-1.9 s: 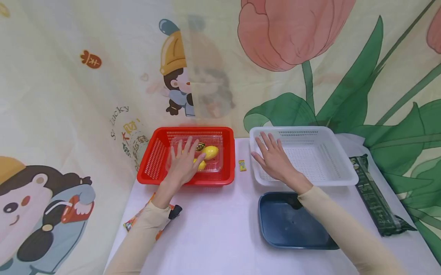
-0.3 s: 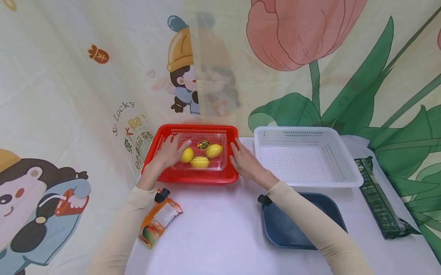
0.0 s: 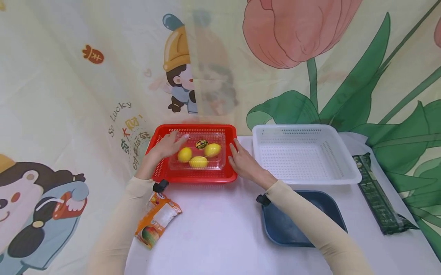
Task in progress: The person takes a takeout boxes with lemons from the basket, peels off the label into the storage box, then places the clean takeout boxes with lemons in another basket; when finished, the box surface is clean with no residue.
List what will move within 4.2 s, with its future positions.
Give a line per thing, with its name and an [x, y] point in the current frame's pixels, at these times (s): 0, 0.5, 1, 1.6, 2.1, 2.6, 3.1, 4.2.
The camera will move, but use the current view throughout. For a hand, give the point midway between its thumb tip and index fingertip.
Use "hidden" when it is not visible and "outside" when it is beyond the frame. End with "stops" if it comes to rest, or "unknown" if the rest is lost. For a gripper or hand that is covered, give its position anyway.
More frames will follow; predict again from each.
clear plastic takeout box with lemons: [198, 152] [198, 152] [198, 152] [198, 151] [197, 150] [197, 150] [192, 145] [186, 160]
round black and gold label sticker: [201, 144] [201, 144] [201, 144] [202, 143] [202, 142] [202, 142] [197, 137] [190, 151]
left hand: [182, 134] [182, 132] [177, 140] [178, 143] [183, 138] [182, 137] [176, 131] [165, 142]

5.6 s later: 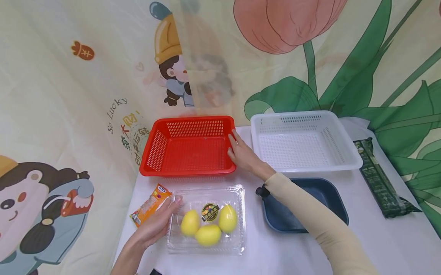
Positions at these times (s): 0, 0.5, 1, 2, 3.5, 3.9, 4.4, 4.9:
left hand: [174, 199] [183, 201] [182, 201] [183, 203] [231, 241] [229, 241] [231, 243] [209, 222]
right hand: [228, 141] [227, 141] [227, 142] [227, 143] [246, 181] [245, 187] [239, 198] [216, 213]

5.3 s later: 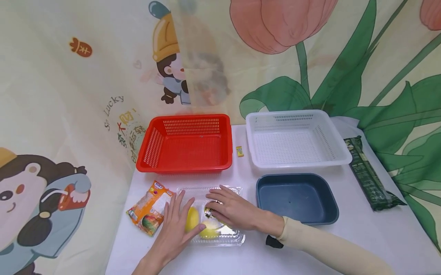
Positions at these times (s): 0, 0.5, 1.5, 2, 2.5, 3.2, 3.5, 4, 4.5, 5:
round black and gold label sticker: [209, 211] [209, 211] [209, 209] [214, 209] [231, 200] [267, 190] [270, 192] stops
right hand: [207, 213] [207, 214] [208, 216] [211, 213] [229, 200] [266, 191] [268, 193] [270, 194] [272, 195] [275, 194]

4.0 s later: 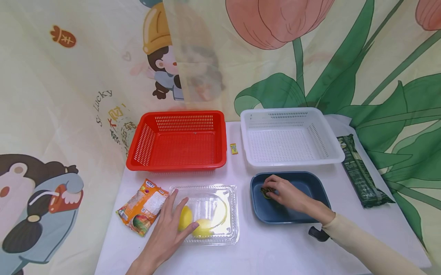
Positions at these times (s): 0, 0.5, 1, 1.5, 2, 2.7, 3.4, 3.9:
left hand: [192, 212] [192, 212] [191, 211] [191, 212] [191, 211] [185, 209] [184, 209] [177, 203]
right hand: [264, 193] [266, 193] [269, 192] [268, 188] [270, 176] [304, 133] [318, 124] [320, 124]

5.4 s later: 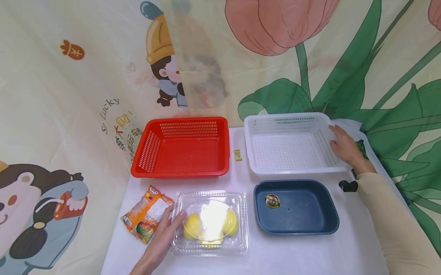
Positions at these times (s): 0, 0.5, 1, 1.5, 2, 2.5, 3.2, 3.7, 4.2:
clear plastic takeout box with lemons: [210, 222] [216, 213] [246, 181] [276, 143] [284, 128] [287, 127] [291, 134] [292, 140] [290, 143]
left hand: [178, 207] [184, 194] [214, 159] [242, 128] [254, 120] [262, 120] [265, 126] [266, 131] [263, 133]

